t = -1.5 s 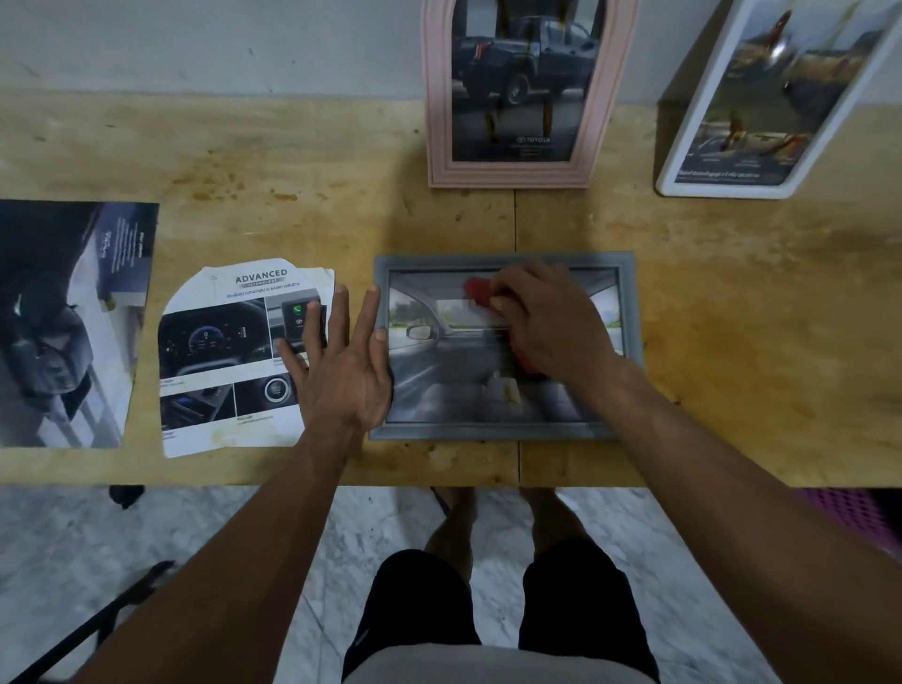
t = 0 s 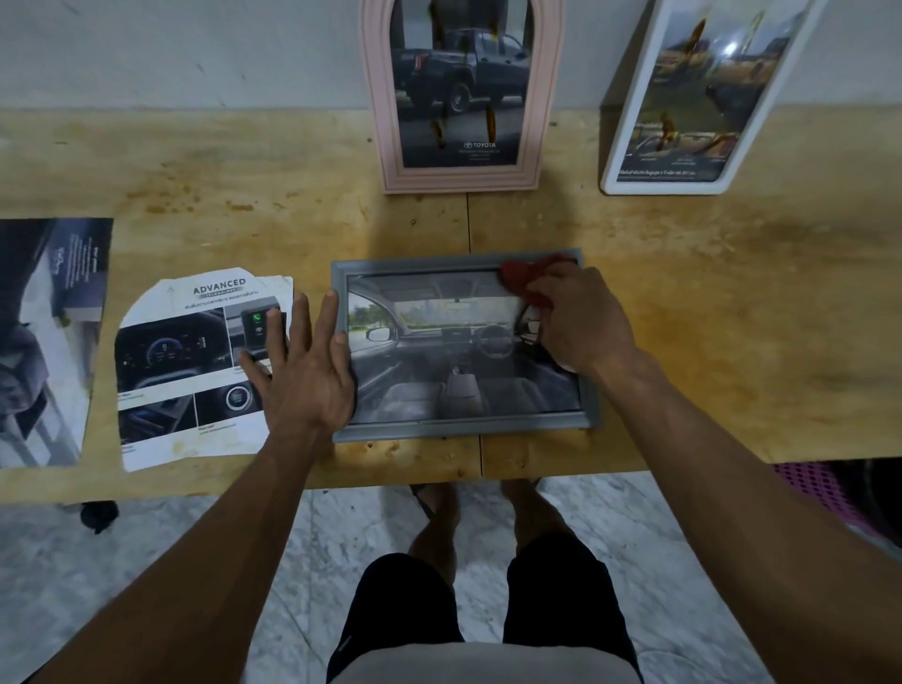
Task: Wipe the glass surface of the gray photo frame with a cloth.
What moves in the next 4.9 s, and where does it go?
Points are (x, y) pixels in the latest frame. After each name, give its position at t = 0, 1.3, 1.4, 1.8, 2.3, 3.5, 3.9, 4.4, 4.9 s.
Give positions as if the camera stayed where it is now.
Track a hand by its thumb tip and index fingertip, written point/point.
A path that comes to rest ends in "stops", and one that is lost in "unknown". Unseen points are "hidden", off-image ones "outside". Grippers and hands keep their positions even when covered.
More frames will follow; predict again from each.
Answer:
red and black cloth: (541, 293) (369, 358) (405, 369) (488, 352) (394, 384) (643, 343) (661, 369) stops
gray rectangular photo frame: (462, 346) (462, 346) (462, 346) (462, 346) (462, 346) (462, 346) (463, 347) (464, 350) (416, 390)
left hand: (337, 333)/(327, 292) (328, 331)/(324, 293) (328, 332)/(324, 293) (332, 333)/(325, 292) (335, 333)/(327, 291) (341, 332)/(332, 291) (337, 348)/(336, 357) (341, 358)/(336, 352) (235, 380)/(265, 413)
right hand: (547, 317)/(530, 294) (360, 362)/(351, 332) (414, 357)/(400, 331) (493, 343)/(498, 314) (389, 407)/(382, 370) (635, 369)/(644, 335) (582, 359)/(579, 355) (610, 342)/(603, 344) (585, 360)/(581, 341)

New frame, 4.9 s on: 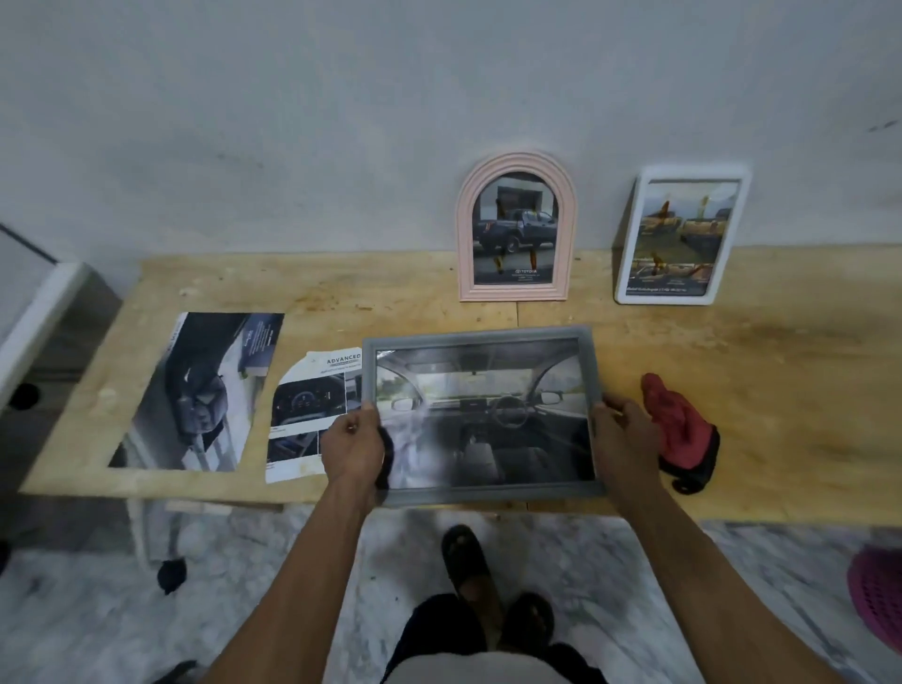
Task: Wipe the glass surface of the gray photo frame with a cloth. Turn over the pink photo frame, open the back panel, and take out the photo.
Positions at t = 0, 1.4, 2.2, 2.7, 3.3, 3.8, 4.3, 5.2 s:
gray rectangular photo frame: (482, 416) (347, 240) stops
pink arched photo frame: (514, 228) (514, 228) (514, 228) (521, 226) (513, 244) (505, 299) (499, 342) (511, 423)
arched truck photo with white back: (514, 228) (514, 228) (514, 228) (520, 226) (514, 243) (506, 295) (497, 348) hidden
left hand: (365, 402)/(379, 428) (265, 248)/(272, 236) (273, 245)/(257, 239) (405, 245)/(405, 239) (461, 229)/(468, 234) (435, 293)/(454, 295) (380, 322)/(400, 344) (459, 433)/(438, 415)
right hand: (600, 400)/(599, 391) (432, 255)/(437, 239) (422, 252)/(440, 229) (535, 242)/(555, 219) (577, 224)/(566, 226) (588, 285)/(578, 286) (596, 366)/(582, 343) (584, 430)/(588, 420)

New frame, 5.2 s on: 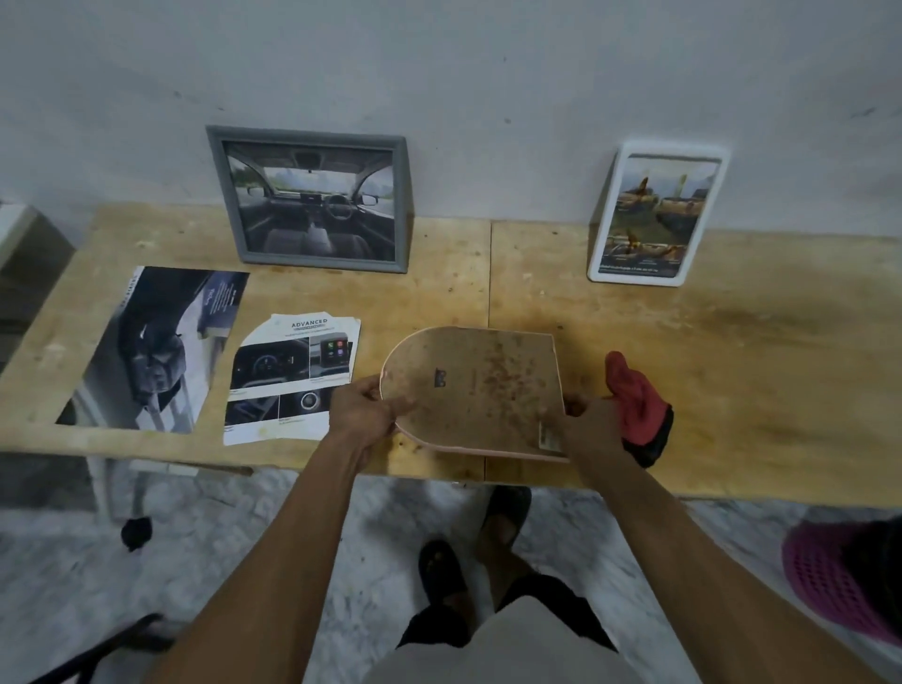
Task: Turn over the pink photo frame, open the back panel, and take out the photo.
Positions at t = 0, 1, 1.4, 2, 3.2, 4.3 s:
brown arched back panel: (474, 391) (478, 387) (478, 388) (476, 391) (451, 393) (447, 393)
left hand: (418, 404)/(399, 385) (424, 397)/(407, 391) (441, 391)/(405, 391) (441, 366)/(402, 395) (405, 390)/(388, 382) (398, 387)/(384, 379)

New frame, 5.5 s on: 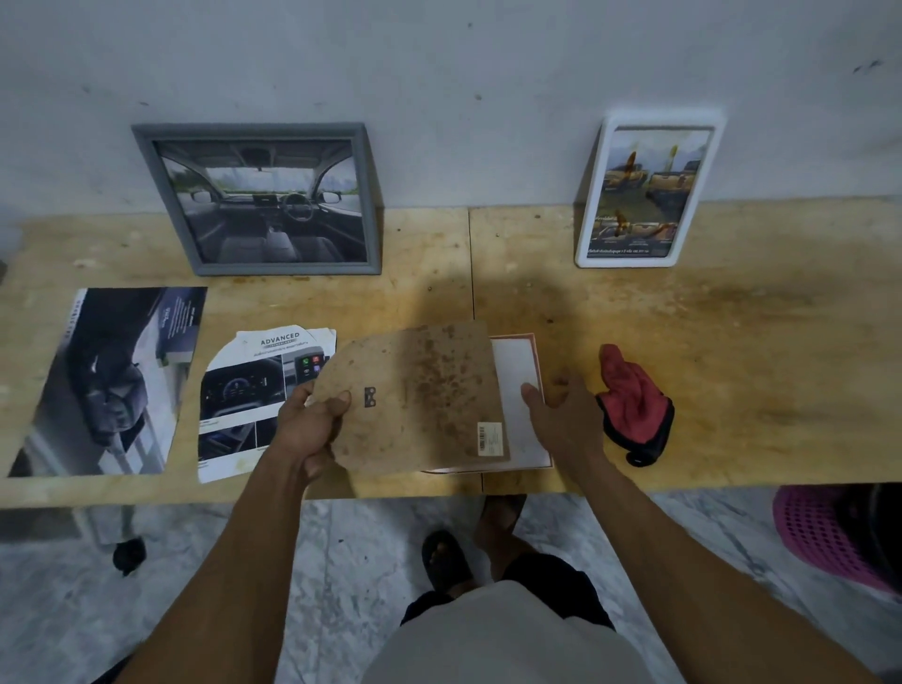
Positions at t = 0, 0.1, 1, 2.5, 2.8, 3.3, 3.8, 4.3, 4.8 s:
brown arched back panel: (410, 398) (424, 396) (473, 271) (471, 282) stops
arched truck photo with white back: (520, 402) (520, 402) (520, 402) (520, 402) (468, 405) (469, 406) (469, 405) (467, 404) (464, 397)
left hand: (352, 400)/(340, 386) (364, 394)/(353, 379) (422, 288)/(404, 277) (405, 411)/(394, 402) (414, 427)/(413, 426) (417, 411)/(400, 409) (429, 409)/(400, 396) (421, 400)/(412, 401) (401, 380)/(410, 371)
right hand: (525, 383)/(551, 380) (519, 374)/(532, 376) (534, 279)/(550, 260) (512, 417)/(525, 385) (502, 432)/(520, 392) (503, 432)/(518, 394) (505, 432)/(519, 393) (505, 431)/(517, 393) (499, 357)/(521, 303)

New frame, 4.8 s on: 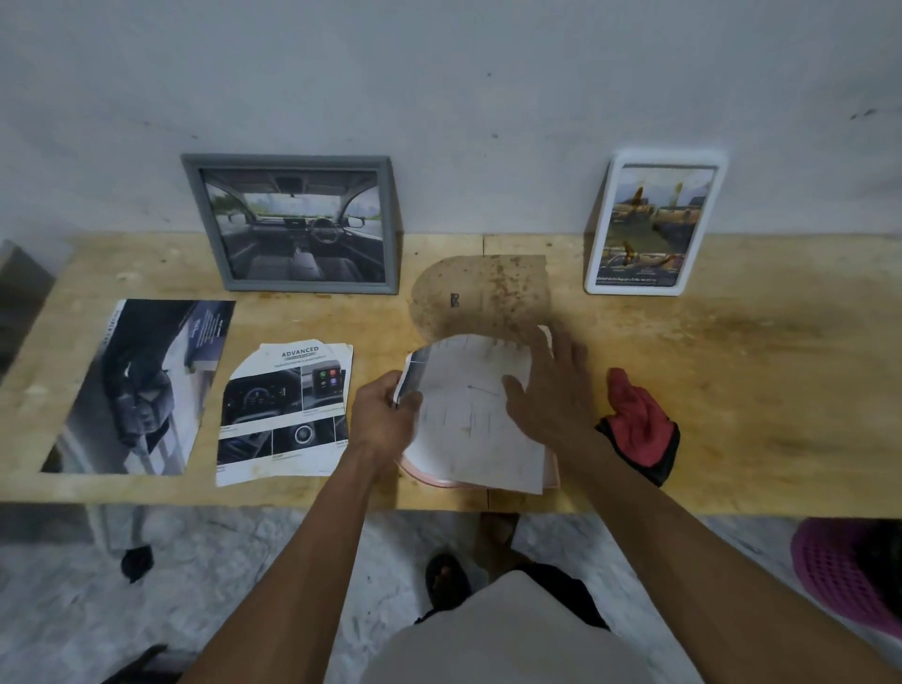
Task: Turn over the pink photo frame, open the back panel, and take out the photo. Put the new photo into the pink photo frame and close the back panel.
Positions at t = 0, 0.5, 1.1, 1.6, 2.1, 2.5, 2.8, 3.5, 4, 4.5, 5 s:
arched truck photo with white back: (474, 412) (407, 400) (289, 427) (151, 410) (139, 407) stops
arched 'ADVANCED' dashboard photo: (282, 412) (282, 412) (282, 412) (282, 412) (282, 412) (282, 412) (282, 412) (299, 403) (352, 431) (441, 471) (475, 432)
left hand: (413, 393)/(422, 385) (354, 432)/(342, 423) (215, 450)/(205, 440) (75, 413)/(72, 408) (73, 415)/(76, 404) (113, 399)/(104, 388) (216, 420)/(213, 413) (227, 401)/(233, 391) (296, 468)/(289, 456) (356, 489)/(348, 474) (422, 450)/(403, 444)
right hand: (507, 374)/(530, 323) (465, 374)/(462, 381) (351, 417)/(355, 413) (205, 411)/(204, 402) (187, 409)/(181, 403) (223, 408)/(237, 393) (305, 438)/(336, 408) (330, 443)/(342, 435) (371, 468)/(439, 455) (499, 498)/(513, 459) (548, 427)/(552, 412)

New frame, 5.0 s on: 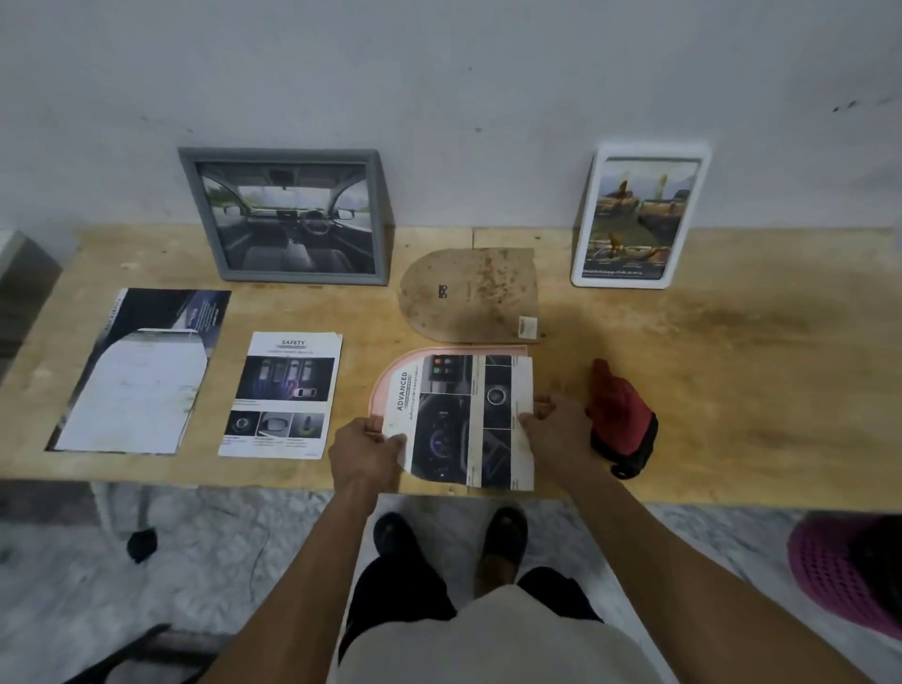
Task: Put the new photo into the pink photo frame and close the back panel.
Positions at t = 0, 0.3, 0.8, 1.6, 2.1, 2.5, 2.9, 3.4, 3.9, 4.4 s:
brown arched back panel: (469, 296) (469, 296) (469, 296) (469, 296) (469, 296) (469, 296) (471, 292) (471, 287) (455, 378) (499, 414)
arched 'ADVANCED' dashboard photo: (459, 420) (457, 415) (459, 415) (458, 417) (462, 418) (455, 442) stops
left hand: (402, 434)/(385, 429) (405, 431)/(381, 418) (410, 431)/(385, 411) (414, 442)/(386, 396) (400, 391)/(372, 369) (424, 325)/(389, 311) (430, 295)/(417, 301) (421, 287)/(402, 280) (394, 393)/(377, 381) (386, 417)/(367, 398)
right hand: (526, 415)/(531, 400) (518, 412)/(529, 392) (507, 408)/(520, 383) (499, 433)/(507, 388) (511, 401)/(526, 379) (522, 345)/(533, 325) (518, 307)/(535, 289) (535, 290)/(546, 282) (486, 378)/(544, 354) (524, 421)/(583, 390)

